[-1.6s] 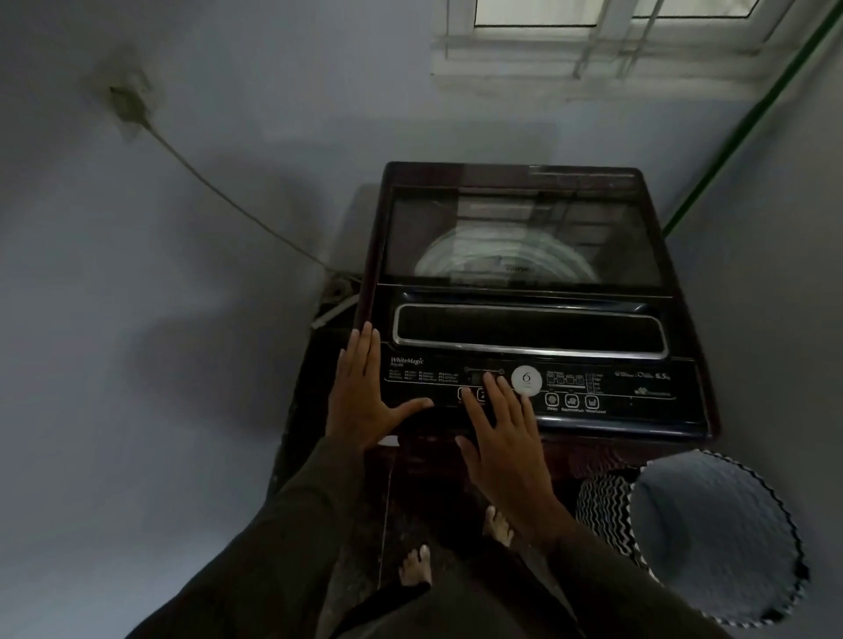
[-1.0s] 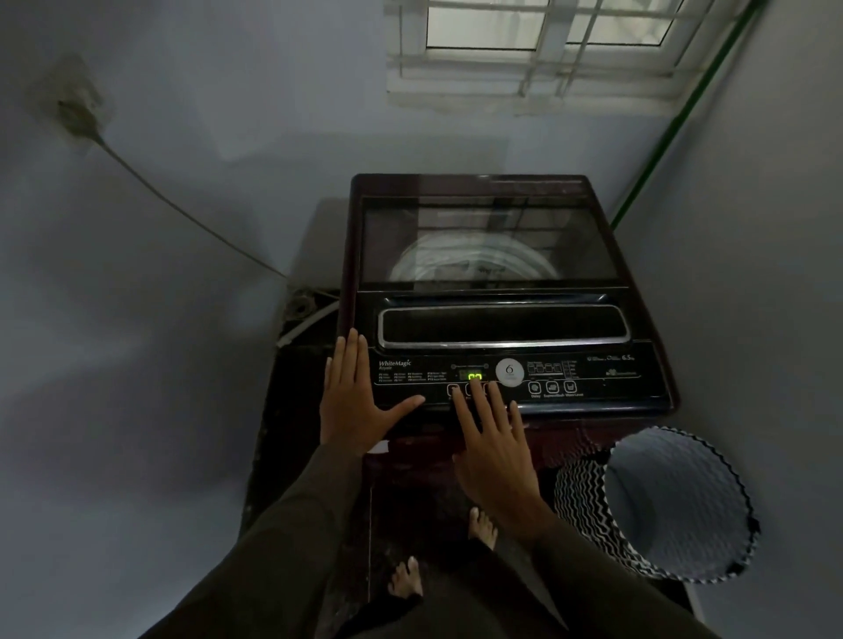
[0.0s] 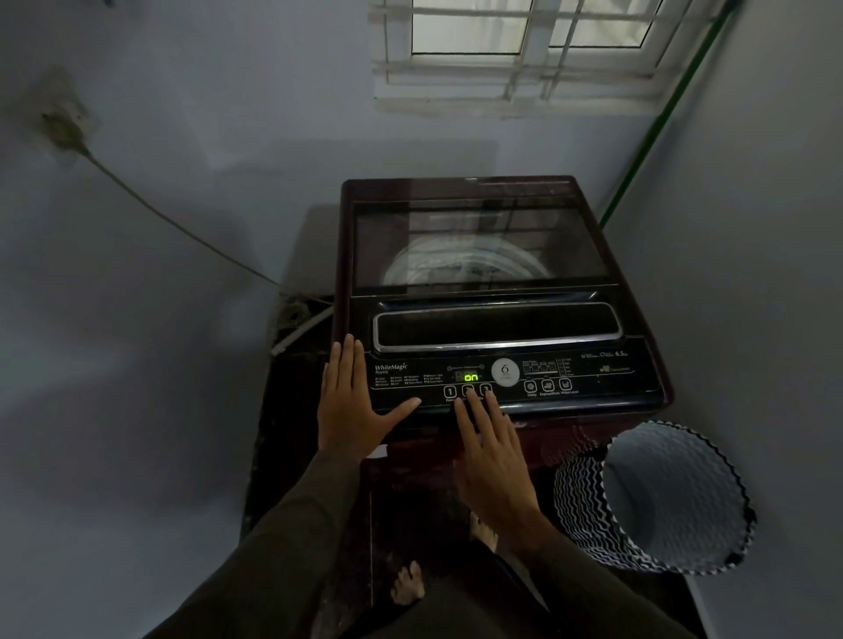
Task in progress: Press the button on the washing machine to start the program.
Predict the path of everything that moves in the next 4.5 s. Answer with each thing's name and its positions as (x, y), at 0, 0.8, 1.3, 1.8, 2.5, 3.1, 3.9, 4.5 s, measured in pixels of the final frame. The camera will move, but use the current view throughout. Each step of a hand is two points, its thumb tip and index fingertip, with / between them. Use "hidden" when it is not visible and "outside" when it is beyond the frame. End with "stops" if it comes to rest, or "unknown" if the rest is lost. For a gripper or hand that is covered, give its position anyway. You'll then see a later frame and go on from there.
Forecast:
right hand: (460, 460)/(463, 400) (450, 457)/(464, 393) (448, 448)/(467, 382) (467, 461)/(475, 396) (464, 463)/(472, 397) (470, 466)/(475, 396) stops

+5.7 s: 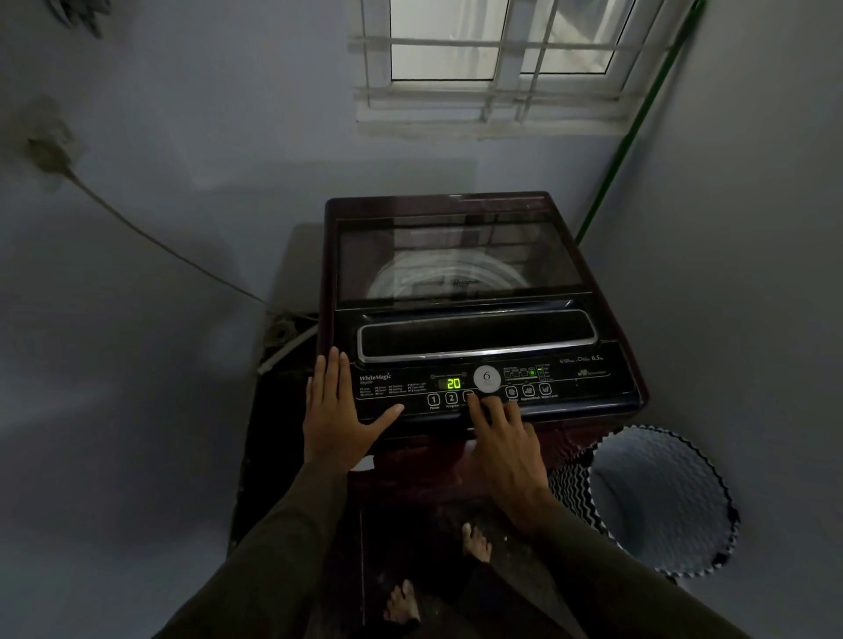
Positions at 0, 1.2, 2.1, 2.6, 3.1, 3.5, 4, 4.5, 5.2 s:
right hand: (476, 460)/(475, 401) (476, 466)/(478, 405) (471, 465)/(476, 402) (471, 465)/(477, 402) (470, 465)/(477, 403) (479, 472)/(478, 403) (499, 446)/(507, 395) (503, 455)/(509, 400) (522, 441)/(528, 394)

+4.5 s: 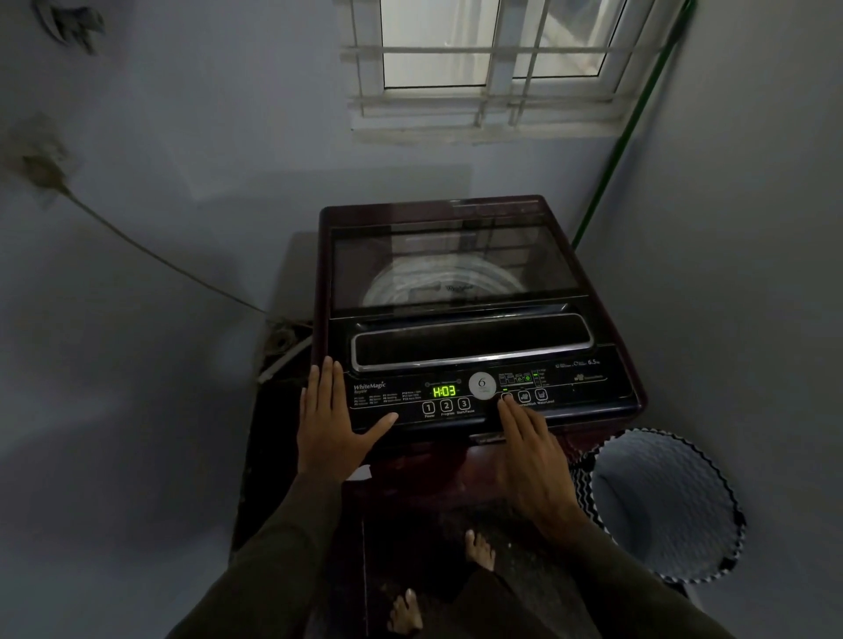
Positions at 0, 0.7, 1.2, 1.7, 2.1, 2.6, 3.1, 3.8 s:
right hand: (500, 462)/(505, 407) (518, 448)/(524, 401) (527, 447)/(539, 397) (465, 457)/(470, 406) (467, 467)/(470, 408) (468, 461)/(469, 409) (472, 462)/(469, 408) (475, 469)/(470, 411)

